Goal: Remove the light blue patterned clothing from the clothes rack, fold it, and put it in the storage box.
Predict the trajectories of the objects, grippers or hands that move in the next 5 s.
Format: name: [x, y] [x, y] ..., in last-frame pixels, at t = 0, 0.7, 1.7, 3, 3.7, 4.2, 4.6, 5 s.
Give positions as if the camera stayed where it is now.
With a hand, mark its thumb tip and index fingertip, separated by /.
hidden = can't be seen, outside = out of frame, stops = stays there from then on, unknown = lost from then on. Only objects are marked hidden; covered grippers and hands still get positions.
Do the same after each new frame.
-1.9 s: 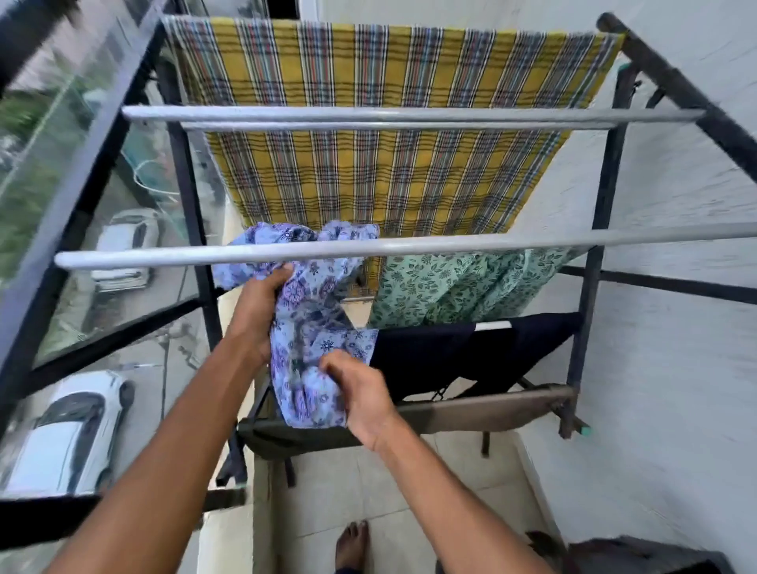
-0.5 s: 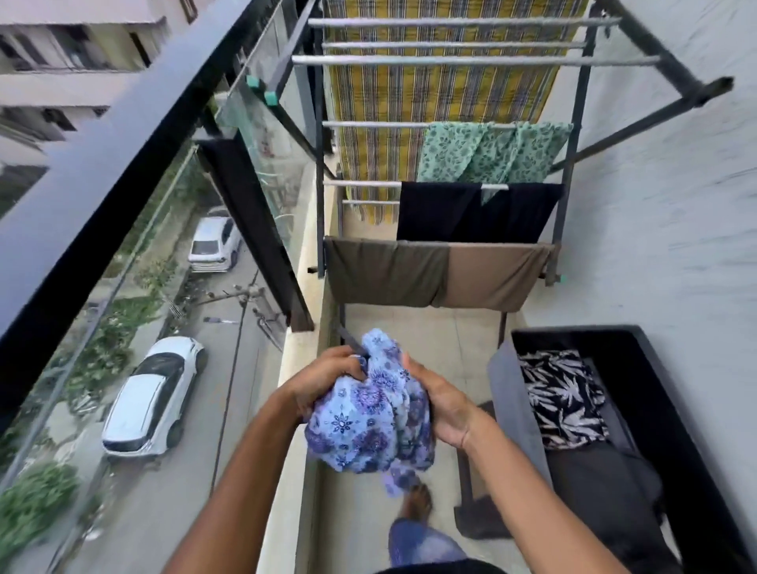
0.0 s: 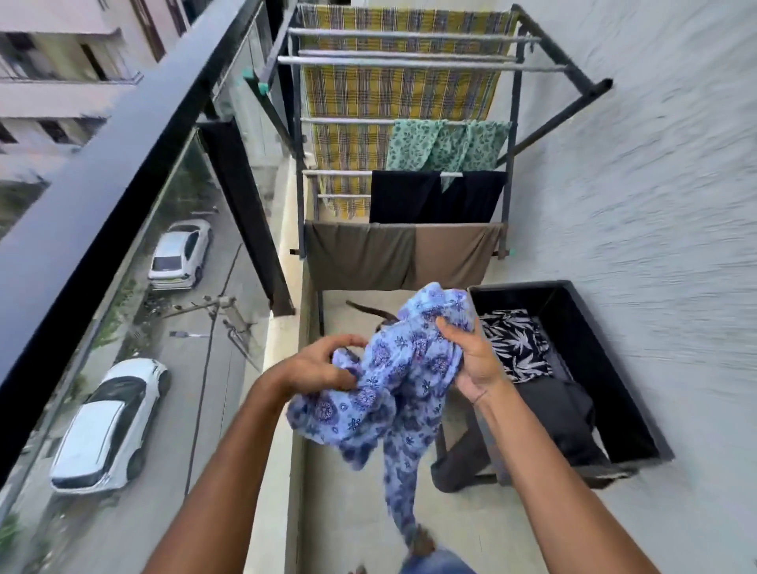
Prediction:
light blue patterned pants: [393, 376] [428, 365] [407, 341] [379, 324] [414, 323] [404, 318] [400, 318] [414, 313]
left hand: [351, 385]/[371, 349] [360, 361]/[369, 346] [344, 310]/[319, 323] [378, 276]/[383, 258] [409, 266]/[399, 285] [420, 290]/[412, 279] [415, 273]/[405, 270] [414, 259]/[411, 257]
right hand: [433, 325]/[422, 307] [481, 346]/[488, 332] [480, 304]/[499, 308] [373, 279]/[386, 265] [437, 256]/[443, 280] [446, 254]/[435, 271] [445, 250]/[437, 268] [459, 235]/[453, 269]

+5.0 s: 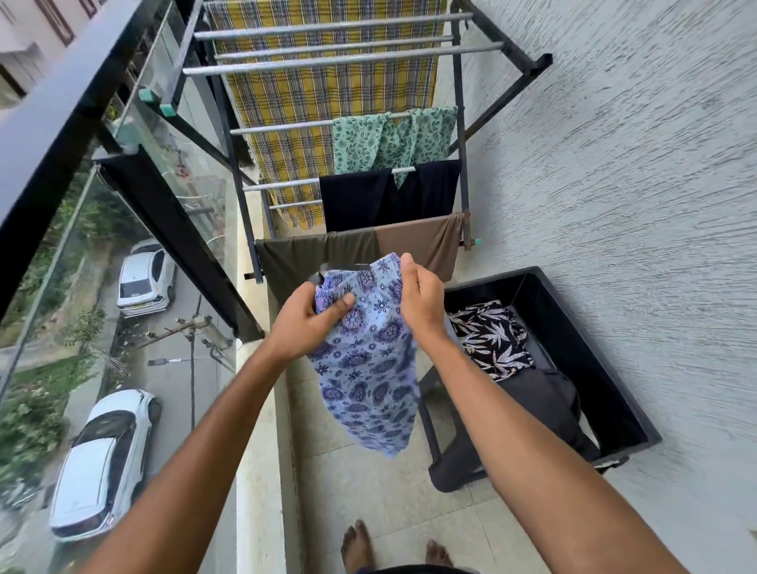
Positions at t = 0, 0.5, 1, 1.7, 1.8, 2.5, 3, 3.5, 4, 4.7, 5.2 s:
light blue patterned pants: [369, 353] [373, 363] [340, 325] [338, 403] [336, 402] [348, 374] [350, 376] [361, 377] [379, 364] [604, 145] [539, 320]
left hand: [357, 298]/[356, 293] [358, 332]/[352, 331] [321, 288]/[349, 299] [322, 383]/[329, 392] [320, 387]/[325, 391] [325, 355]/[307, 337] [343, 366]/[339, 345] [340, 355]/[336, 346] [360, 345]/[353, 345] [531, 124]/[514, 136] [531, 375]/[523, 374]
right hand: [407, 255]/[407, 293] [397, 289]/[416, 324] [369, 283]/[351, 302] [345, 382]/[355, 386] [351, 366]/[364, 380] [381, 337]/[383, 317] [386, 349]/[384, 331] [394, 357]/[393, 336] [427, 341]/[436, 347] [633, 118]/[631, 114] [590, 361]/[588, 363]

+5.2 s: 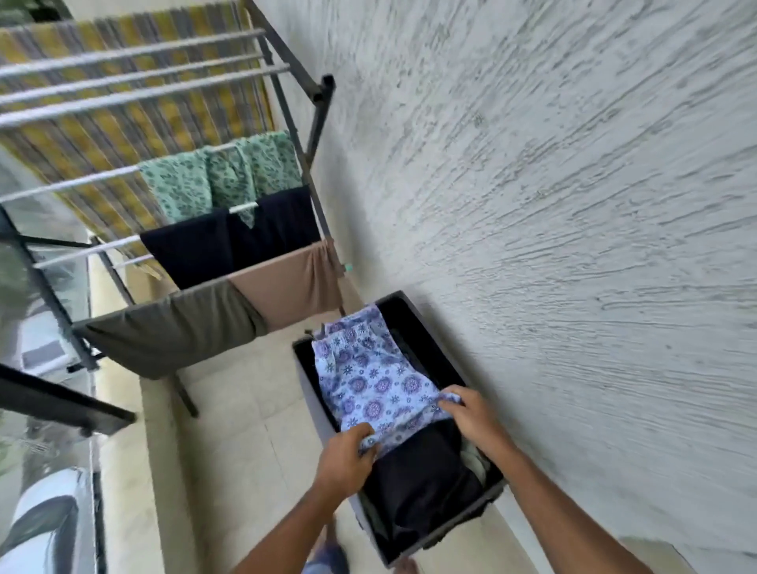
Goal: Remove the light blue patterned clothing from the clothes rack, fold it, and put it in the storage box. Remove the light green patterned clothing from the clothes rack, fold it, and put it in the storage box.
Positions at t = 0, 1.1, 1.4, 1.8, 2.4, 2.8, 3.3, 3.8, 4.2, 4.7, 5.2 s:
light blue patterned pants: [373, 381] [387, 417] [386, 404] [379, 397] [402, 365] [373, 396] [381, 398] [406, 367] stops
light green leaf-patterned pants: [222, 178] [222, 178] [222, 178] [222, 178] [222, 178] [222, 178] [222, 178] [222, 178] [222, 178] [208, 184] [173, 157]
left hand: [377, 444]/[370, 443] [348, 375]/[344, 351] [379, 426]/[376, 387] [386, 426]/[379, 382] [363, 336]/[392, 324] [320, 376]/[328, 375] [336, 384]/[362, 366] [245, 317]/[256, 314] [142, 265]/[150, 260] [168, 186]/[164, 188] [144, 142]/[149, 154]
right hand: [439, 408]/[438, 409] [404, 361]/[403, 351] [401, 385]/[425, 387] [400, 379]/[422, 377] [393, 358]/[408, 348] [369, 406]/[383, 402] [359, 406]/[367, 374] [316, 345]/[310, 341] [221, 239]/[215, 239] [246, 163]/[259, 167] [186, 141]/[211, 163]

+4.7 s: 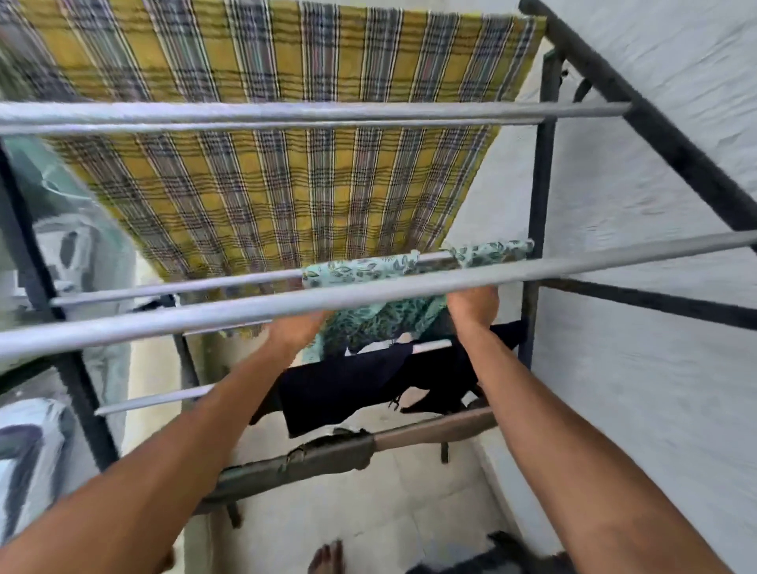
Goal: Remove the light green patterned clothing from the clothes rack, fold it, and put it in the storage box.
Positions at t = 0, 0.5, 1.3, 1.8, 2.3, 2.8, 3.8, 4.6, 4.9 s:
light green leaf-patterned pants: [390, 302] [382, 289] [351, 404] [399, 513] outside outside outside outside outside
left hand: [334, 301]/[323, 297] [357, 267]/[363, 296] [441, 517]/[466, 540] outside outside unknown
right hand: [452, 276]/[463, 280] [402, 253]/[404, 271] outside outside outside unknown

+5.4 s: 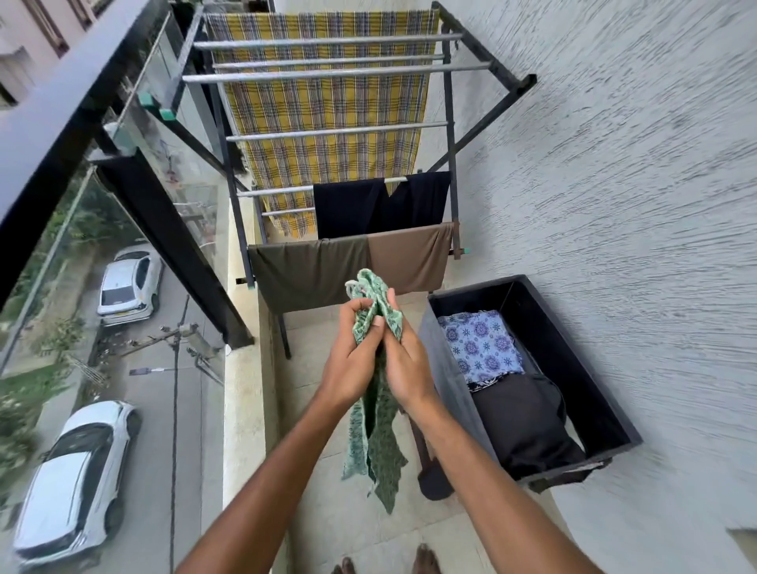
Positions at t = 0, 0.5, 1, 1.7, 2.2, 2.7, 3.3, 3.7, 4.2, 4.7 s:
light green leaf-patterned pants: [376, 396] [371, 389] [395, 361] [402, 379] [391, 352] [383, 329] [414, 318] [425, 326] [427, 319] [398, 368]
left hand: [378, 321]/[378, 307] [381, 299]/[354, 279] [392, 320]/[382, 311] [374, 328]/[380, 339] [380, 296]/[364, 322] [344, 315]/[319, 298] [365, 351]/[367, 337] [331, 358]/[335, 362] [374, 348]/[381, 350] [353, 307]/[376, 325]
right hand: [380, 319]/[386, 290] [368, 335]/[367, 320] [419, 301]/[405, 297] [428, 310]/[420, 317] [413, 314]/[410, 299] [392, 263]/[385, 260] [433, 246]/[410, 250] [475, 238]/[453, 242] [465, 228]/[445, 241] [464, 285]/[425, 307]

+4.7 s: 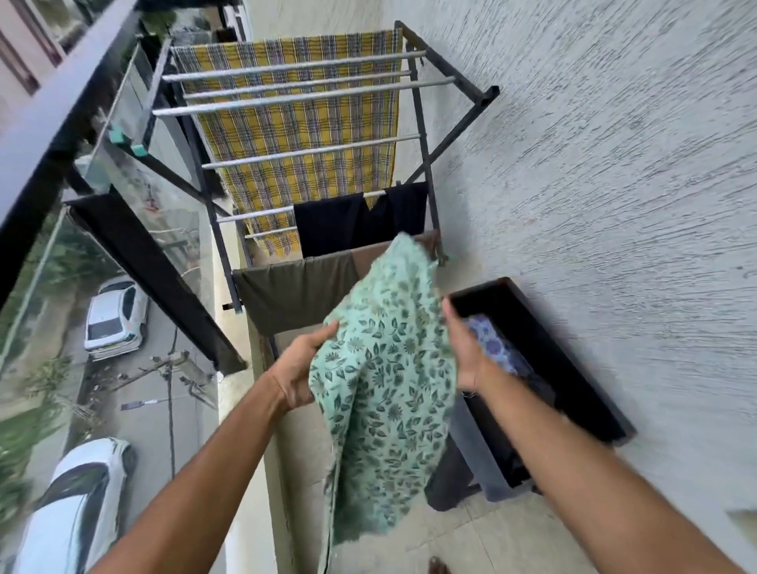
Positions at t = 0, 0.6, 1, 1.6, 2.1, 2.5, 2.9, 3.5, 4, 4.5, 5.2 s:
light green leaf-patterned pants: [388, 385] [375, 432] [365, 396] [360, 435] [381, 438] [381, 424] [408, 351] [533, 177] [539, 386] [529, 393] [501, 390]
left hand: [337, 327]/[362, 343] [304, 408]/[313, 409] [309, 380]/[304, 359] [308, 400]/[300, 377] [336, 435]/[333, 402] [329, 391]/[321, 390] [340, 282]/[344, 289] [469, 151]/[478, 137] [527, 450]/[528, 439] [515, 409]/[517, 411] [449, 348]/[444, 349]
right hand: [446, 296]/[411, 320] [403, 386]/[403, 399] [414, 372]/[410, 373] [411, 392]/[406, 400] [420, 402]/[416, 368] [422, 402]/[427, 403] [447, 281]/[449, 282] [615, 139]/[616, 127] [620, 429]/[611, 420] [575, 404]/[565, 401] [488, 340]/[499, 331]

